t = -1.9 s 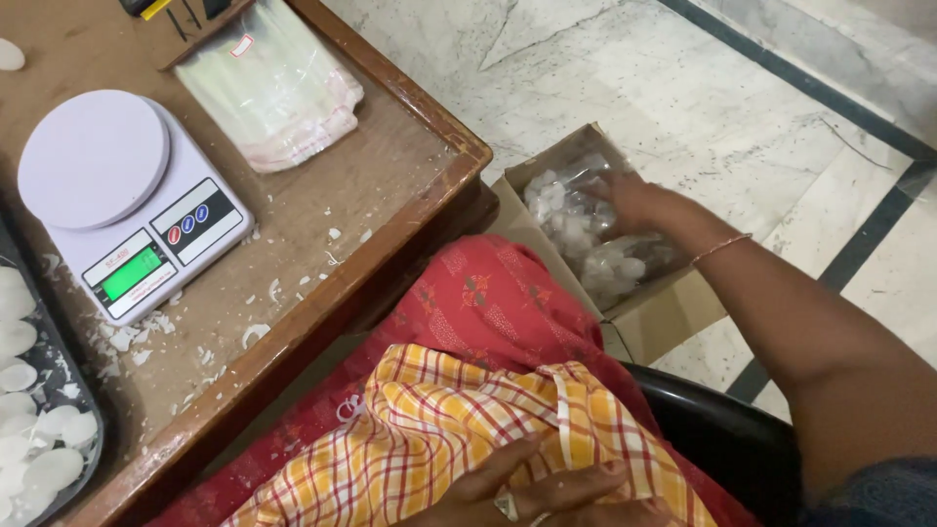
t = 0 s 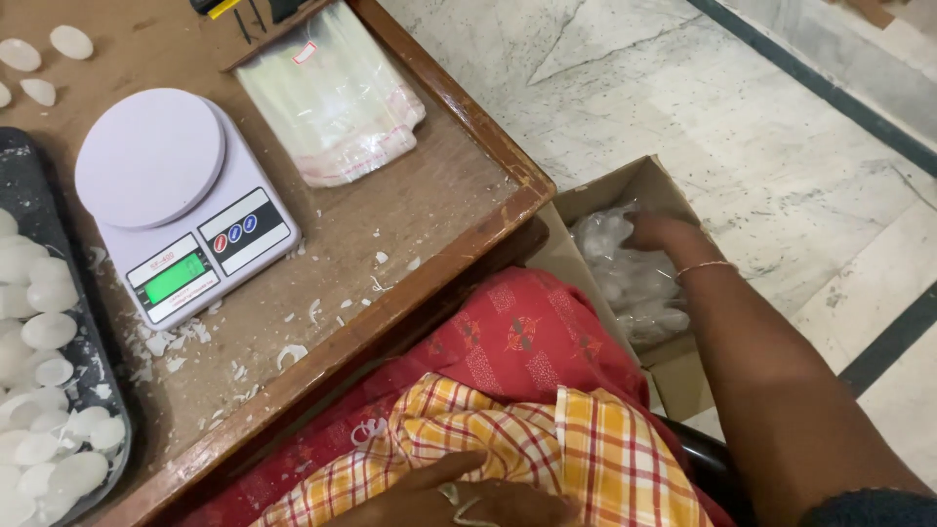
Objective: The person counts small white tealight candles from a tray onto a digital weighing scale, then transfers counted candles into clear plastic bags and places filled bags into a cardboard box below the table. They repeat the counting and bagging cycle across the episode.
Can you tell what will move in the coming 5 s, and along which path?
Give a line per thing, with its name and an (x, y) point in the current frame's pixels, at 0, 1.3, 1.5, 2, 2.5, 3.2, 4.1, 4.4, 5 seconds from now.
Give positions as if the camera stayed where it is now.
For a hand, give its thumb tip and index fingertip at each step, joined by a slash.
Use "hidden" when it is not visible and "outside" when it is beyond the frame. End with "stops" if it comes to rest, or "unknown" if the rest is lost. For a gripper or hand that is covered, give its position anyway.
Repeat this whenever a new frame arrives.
clear plastic bag: (331, 100) (331, 100) (331, 100) (344, 105) (391, 161) (221, 374) (228, 366) (292, 355) (337, 462)
clear plastic bag: hidden hidden hidden hidden (317, 154) (374, 176) stops
left hand: outside/(410, 469) outside outside outside outside (118, 439)/outside (12, 445)/outside (112, 468)/(104, 421) (244, 524)/(263, 504)
right hand: (622, 244)/(635, 217) (357, 192)/(365, 177) (354, 197)/(348, 174) (328, 189)/(336, 166) (292, 162)/(349, 170) (118, 354)/(212, 329) (159, 354)/(159, 323) (194, 358)/(173, 332) (183, 369)/(163, 348)

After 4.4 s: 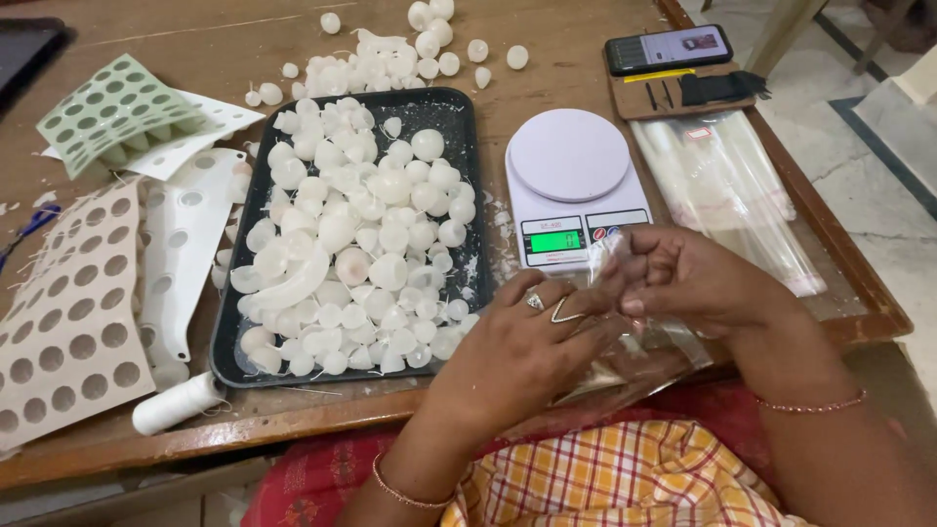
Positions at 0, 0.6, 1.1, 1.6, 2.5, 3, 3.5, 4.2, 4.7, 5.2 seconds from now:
clear plastic bag: (632, 340) (629, 451) (582, 488) (581, 475) (582, 462) (572, 473) (554, 466) (548, 466) stops
left hand: (587, 353)/(621, 317) (613, 453)/(632, 446) (606, 472)/(626, 476) (602, 452)/(620, 455) (604, 442)/(621, 441) (605, 442)/(623, 447) (613, 439)/(624, 440) (608, 433)/(626, 436) stops
right hand: (630, 304)/(611, 277) (625, 308)/(597, 284) (476, 325)/(452, 311) (449, 296)/(425, 261) (460, 293)/(441, 246) (458, 282)/(456, 266) (439, 266)/(444, 254) (270, 211)/(280, 199) (334, 158)/(336, 145) (344, 230)/(319, 203)

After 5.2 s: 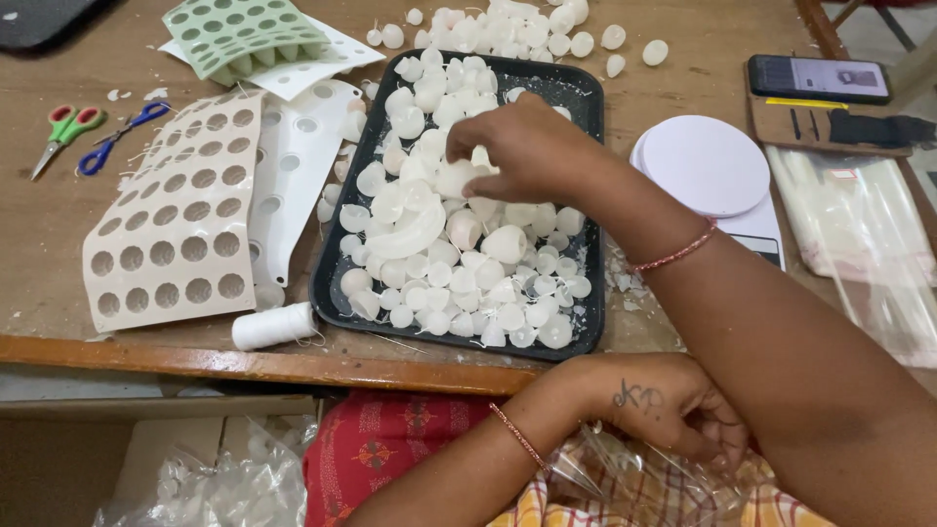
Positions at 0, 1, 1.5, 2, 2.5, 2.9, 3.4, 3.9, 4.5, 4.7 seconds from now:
clear plastic bag: (647, 474) (653, 493) (658, 484) (669, 478) (672, 474) (660, 477) (669, 482) stops
long curved white wax piece: (410, 236) (544, 188) (729, 151) (751, 140) (798, 136) stops
large round white candle: (457, 179) hidden hidden (780, 135) (791, 119) (756, 118) (714, 167) stops
left hand: (709, 460)/(727, 467) (717, 480)/(734, 486) (727, 478)/(739, 481) (720, 468)/(737, 472) stops
right hand: (477, 194)/(459, 161) (548, 210)/(542, 179) (727, 173)/(740, 146) (738, 143)/(762, 127) (768, 139)/(783, 95) (746, 135)/(776, 98) (720, 183)/(729, 145) (705, 165)/(715, 134) (603, 227)/(581, 201) (601, 227)/(591, 196)

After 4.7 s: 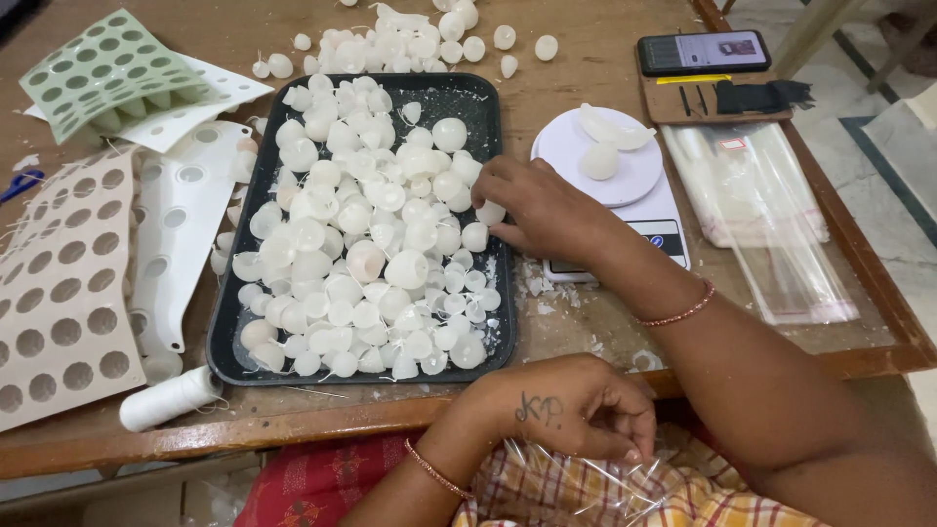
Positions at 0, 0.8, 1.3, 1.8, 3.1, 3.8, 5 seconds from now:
small round white candle: (490, 211) (544, 140) (581, 141) stops
small round white candle: (474, 236) (474, 236) (474, 236) (474, 236) (474, 236) (600, 94) (641, 164)
right hand: (496, 234)/(479, 203) (566, 159)/(556, 138) (520, 176)/(521, 154) (511, 170)/(494, 166) (516, 187)/(521, 170) (598, 116)/(595, 76) (480, 213)/(490, 188)

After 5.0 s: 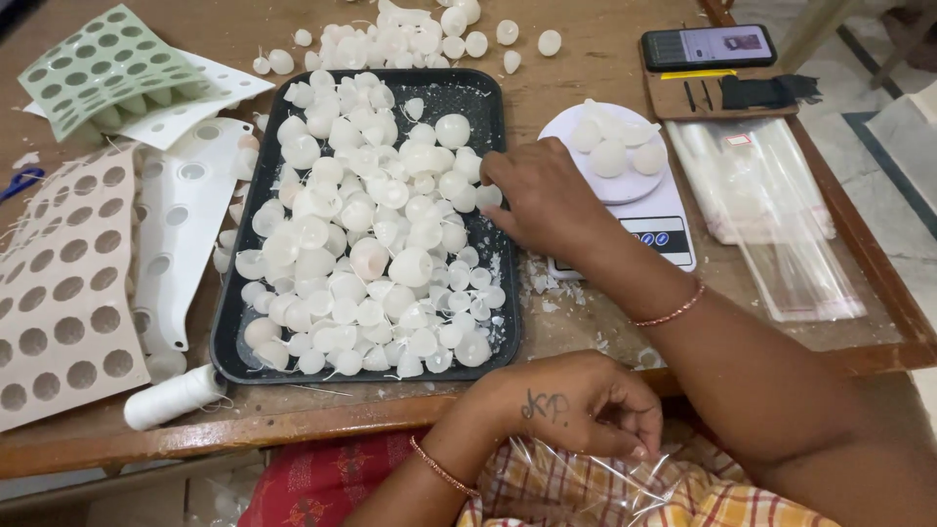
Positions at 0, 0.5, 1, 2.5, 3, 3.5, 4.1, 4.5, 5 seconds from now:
clear plastic bag: (586, 480) (588, 480) (590, 480) (588, 479) (583, 476) (586, 476) (583, 479) (600, 479) (552, 398)
small round white candle: (489, 198) (558, 126) (579, 167) stops
small round white candle: (463, 198) (463, 198) (463, 198) (639, 107) (646, 168) (629, 175) stops
left hand: (634, 458)/(646, 455) (637, 460)/(648, 456) (640, 460)/(648, 457) (635, 459)/(647, 455) (631, 456)/(647, 454) (630, 456)/(646, 455) (629, 459)/(647, 460) (635, 454)/(647, 451) (549, 343)/(566, 331)
right hand: (483, 210)/(493, 184) (544, 144)/(542, 110) (583, 183)/(568, 156) (626, 133)/(636, 82) (645, 184)/(649, 134) (633, 192)/(641, 150) (622, 76)/(668, 113) (632, 77)/(669, 109) (587, 281)/(559, 265)

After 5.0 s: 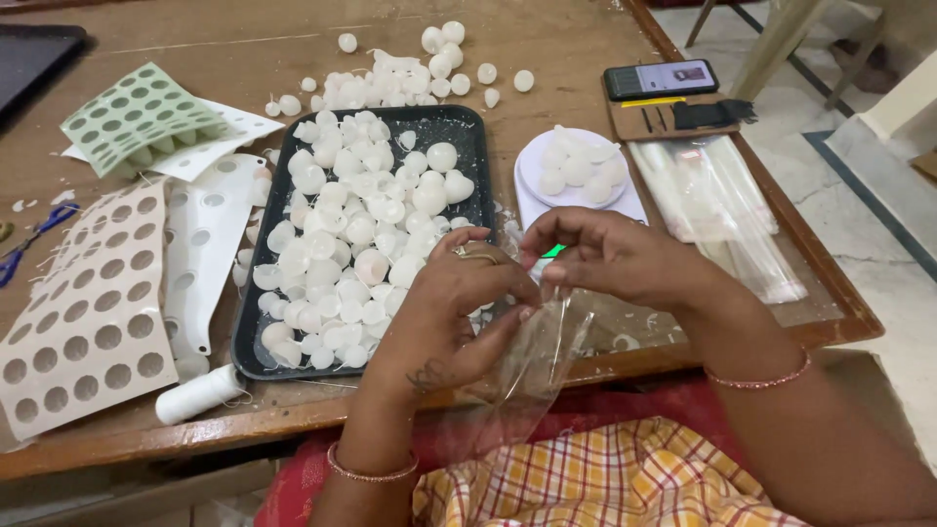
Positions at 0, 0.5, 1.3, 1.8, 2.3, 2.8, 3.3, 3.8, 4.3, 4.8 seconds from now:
clear plastic bag: (524, 366) (509, 320) (516, 317) (507, 323) (496, 325) (494, 332) (482, 335) (481, 339) (477, 337) (465, 327)
small round white candle: (597, 190) (597, 190) (567, 198) (496, 349) (494, 352) (490, 359) (481, 366) (476, 373) (475, 371) (457, 376)
left hand: (519, 316)/(531, 303) (508, 303)/(523, 294) (513, 293)/(521, 282) (510, 290)/(519, 281) (509, 291)/(516, 277) (497, 294)/(510, 280) (494, 285)/(504, 272) (498, 285)/(503, 274) (492, 283)/(495, 272) (470, 287)/(473, 279)
right hand: (551, 267)/(529, 257) (604, 181)/(614, 167) (563, 216)/(568, 192) (611, 173)/(621, 153) (534, 232)/(532, 228) (572, 184)/(573, 150) (518, 231)/(510, 236) (552, 188)/(551, 167) (519, 233)/(517, 236) (519, 255)/(502, 232)

